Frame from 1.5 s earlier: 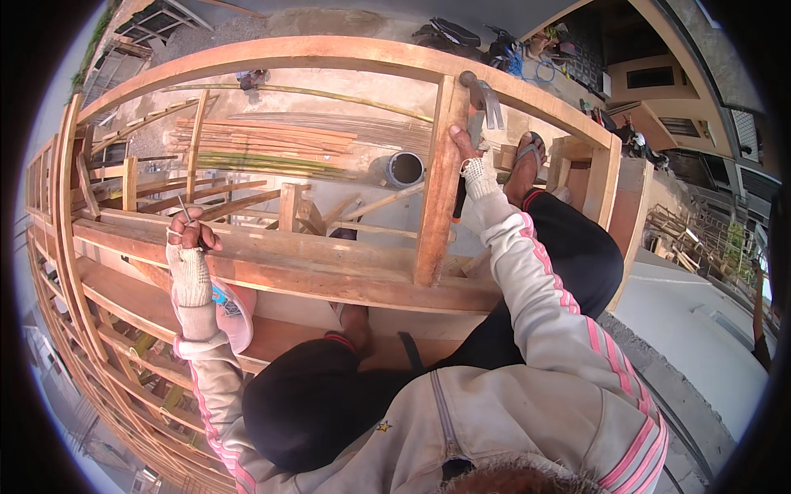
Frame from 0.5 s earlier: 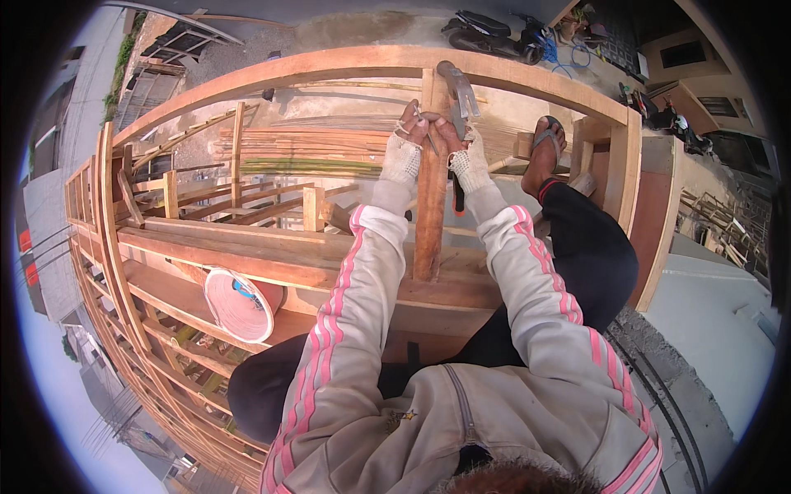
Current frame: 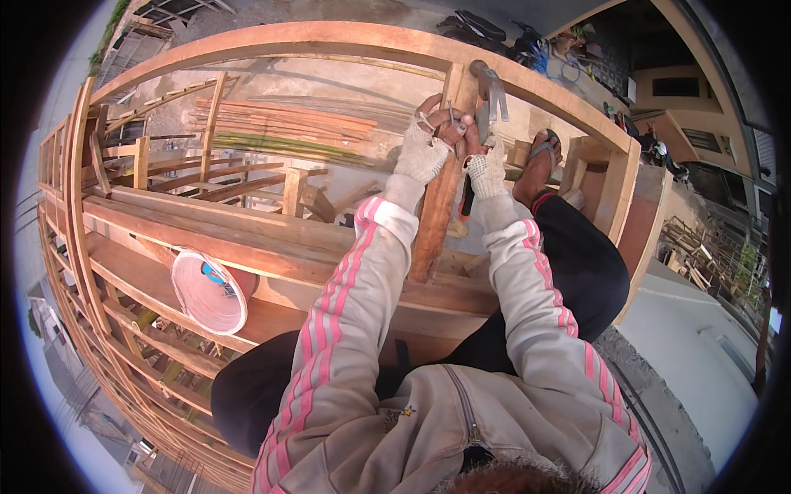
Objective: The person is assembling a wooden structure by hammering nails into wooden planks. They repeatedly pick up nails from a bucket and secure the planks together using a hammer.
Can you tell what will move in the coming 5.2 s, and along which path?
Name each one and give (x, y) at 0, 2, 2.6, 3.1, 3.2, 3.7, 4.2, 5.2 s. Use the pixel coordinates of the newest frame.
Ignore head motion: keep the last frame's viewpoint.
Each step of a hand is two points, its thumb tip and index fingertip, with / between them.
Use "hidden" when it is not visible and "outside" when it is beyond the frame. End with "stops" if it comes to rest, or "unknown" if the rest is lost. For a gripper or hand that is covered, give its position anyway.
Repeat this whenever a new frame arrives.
claw hammer with orange and black handle: (480, 133) hidden (515, 54) (491, 42) (491, 41) (523, 9) (487, 7) (490, 13)
long steel nail: (451, 115) hidden (504, 76) (491, 79) (490, 80) (502, 41) (476, 41) (479, 44)
left hand: (465, 130)/(461, 117) (455, 96)/(441, 75) (460, 79)/(447, 86) (442, 77)/(443, 91) (442, 76)/(444, 90) (472, 76)/(465, 87) (467, 77)/(463, 89) (458, 74)/(464, 92)
right hand: (466, 119)/(471, 117) (483, 38)/(500, 40) (486, 46)/(494, 42) (476, 48)/(482, 52) (475, 48)/(485, 53) (494, 10)/(510, 18) (471, 14)/(482, 18) (489, 25)/(500, 30)

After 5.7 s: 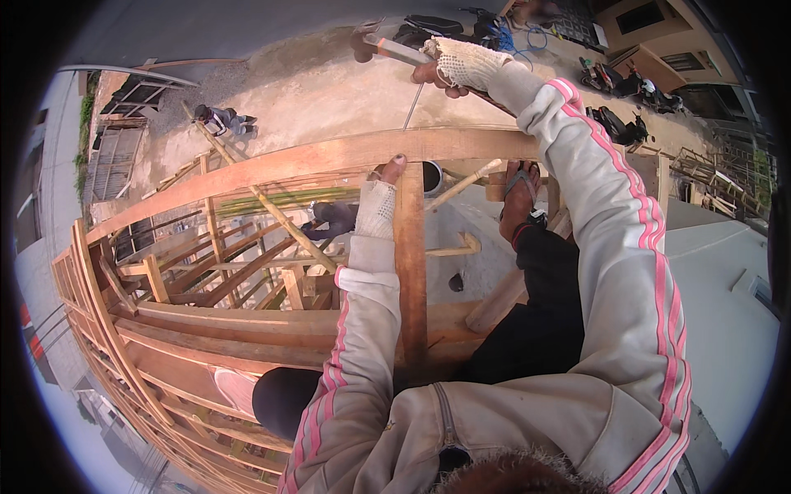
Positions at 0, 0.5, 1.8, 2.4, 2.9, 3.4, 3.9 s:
claw hammer with orange and black handle: (430, 63) (413, 62) (412, 70) (442, 14) (414, 67) stops
long steel nail: (413, 106) (406, 103) (407, 110) (403, 42) (407, 110) stops
right hand: (414, 79)/(431, 79) (402, 74)/(414, 71) (401, 84)/(426, 86) (399, 29)/(411, 27) (405, 79)/(416, 72) (404, 83)/(416, 80) (394, 81)/(408, 74)

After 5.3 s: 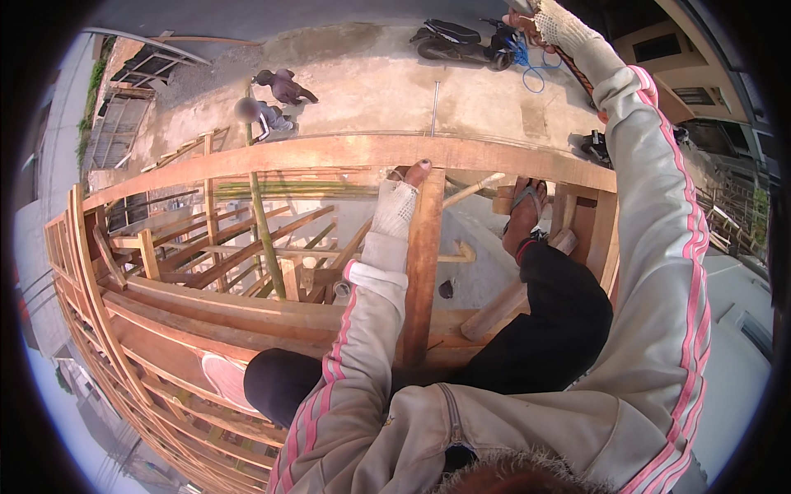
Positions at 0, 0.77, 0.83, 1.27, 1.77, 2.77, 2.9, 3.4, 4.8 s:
claw hammer with orange and black handle: (531, 17) (560, 182) (560, 206) (575, 203) (561, 80) (550, 25) (510, 87) (518, 82) (534, 39)

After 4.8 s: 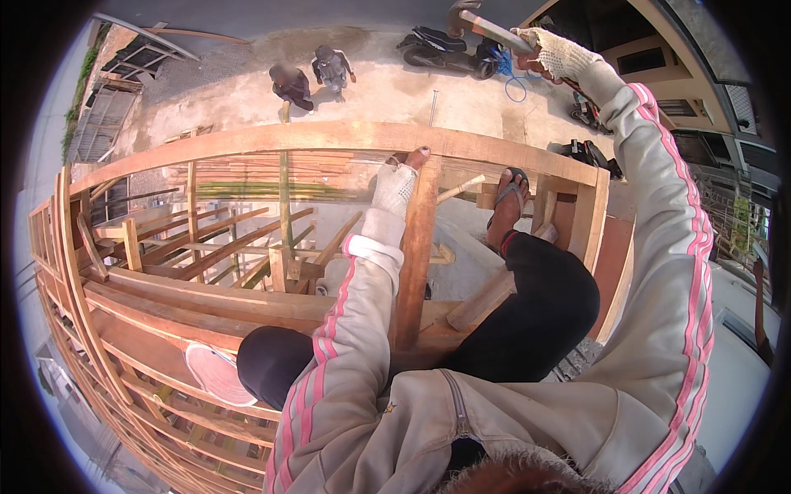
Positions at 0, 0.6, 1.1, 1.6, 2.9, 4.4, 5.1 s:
claw hammer with orange and black handle: (524, 47) (570, 12) (544, 24) (527, 24) (498, 138) (544, 29) (564, 10)
right hand: (520, 60)/(518, 54) (533, 6)/(534, 4) (515, 32)/(514, 35) (509, 37)/(507, 19) (506, 152)/(504, 131) (526, 26)/(525, 20) (542, 25)/(542, 14)

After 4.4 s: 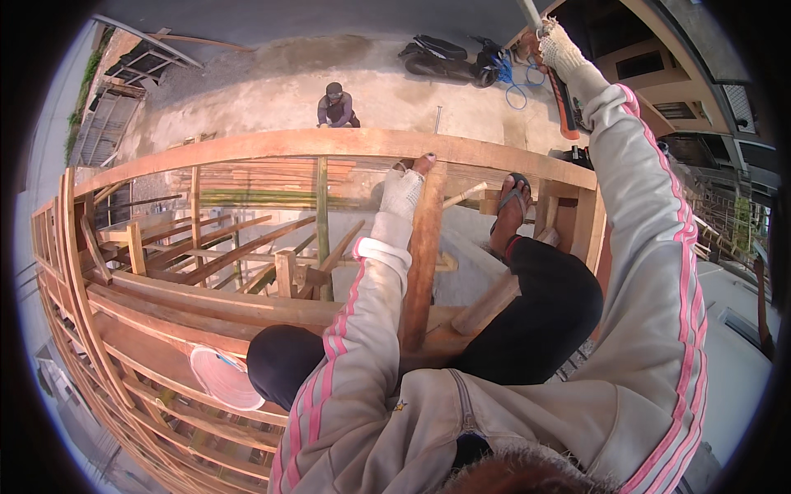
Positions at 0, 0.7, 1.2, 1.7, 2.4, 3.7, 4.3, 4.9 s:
claw hammer with orange and black handle: (544, 37) (562, 18) (588, 16) (567, 13) (547, 80) (538, 84) (573, 47) (547, 59)
left hand: (432, 154)/(426, 152) (432, 160)/(427, 159) (431, 156)/(421, 154) (434, 156)/(422, 154) (432, 158)/(430, 162) (430, 161)/(418, 164) (432, 171)/(412, 162) (436, 172)/(418, 163)
right hand: (527, 35)/(525, 29) (542, 33)/(542, 22) (551, 10)/(555, 8) (540, 12)/(542, 16) (548, 61)/(547, 52) (532, 85)/(532, 82) (548, 49)/(547, 44) (534, 64)/(533, 60)

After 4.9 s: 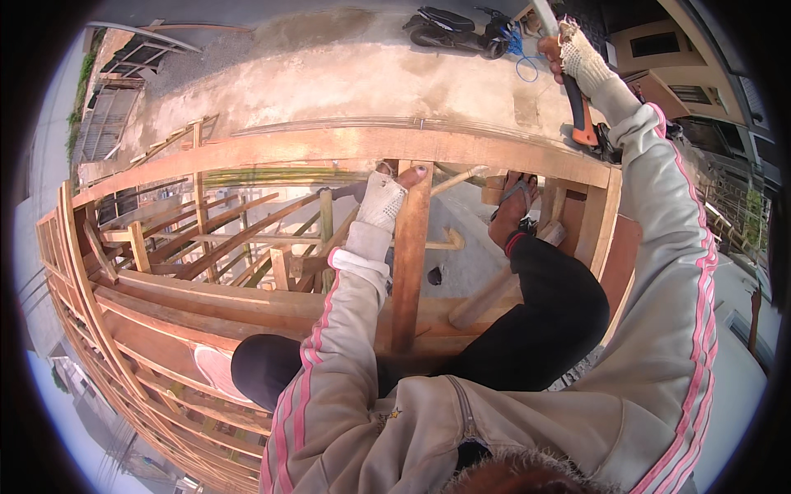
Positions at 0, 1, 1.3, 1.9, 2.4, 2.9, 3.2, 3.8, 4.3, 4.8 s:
claw hammer with orange and black handle: (555, 37) (536, 98) (578, 30) (530, 102) (541, 95) (544, 97) (533, 87) (498, 216) (475, 226) (473, 246)
left hand: (425, 169)/(408, 155) (421, 166)/(404, 152) (424, 166)/(406, 150) (422, 165)/(403, 156) (416, 185)/(410, 155) (418, 180)/(412, 151) (423, 180)/(413, 153) (407, 190)/(435, 175) (392, 183)/(431, 189) (374, 201)/(419, 201)
right hand: (539, 43)/(539, 37) (548, 78)/(536, 56) (541, 43)/(544, 34) (551, 90)/(553, 75) (562, 85)/(554, 59) (553, 103)/(553, 94) (539, 86)/(545, 77) (476, 221)/(490, 203) (460, 234)/(472, 228) (461, 238)/(463, 240)

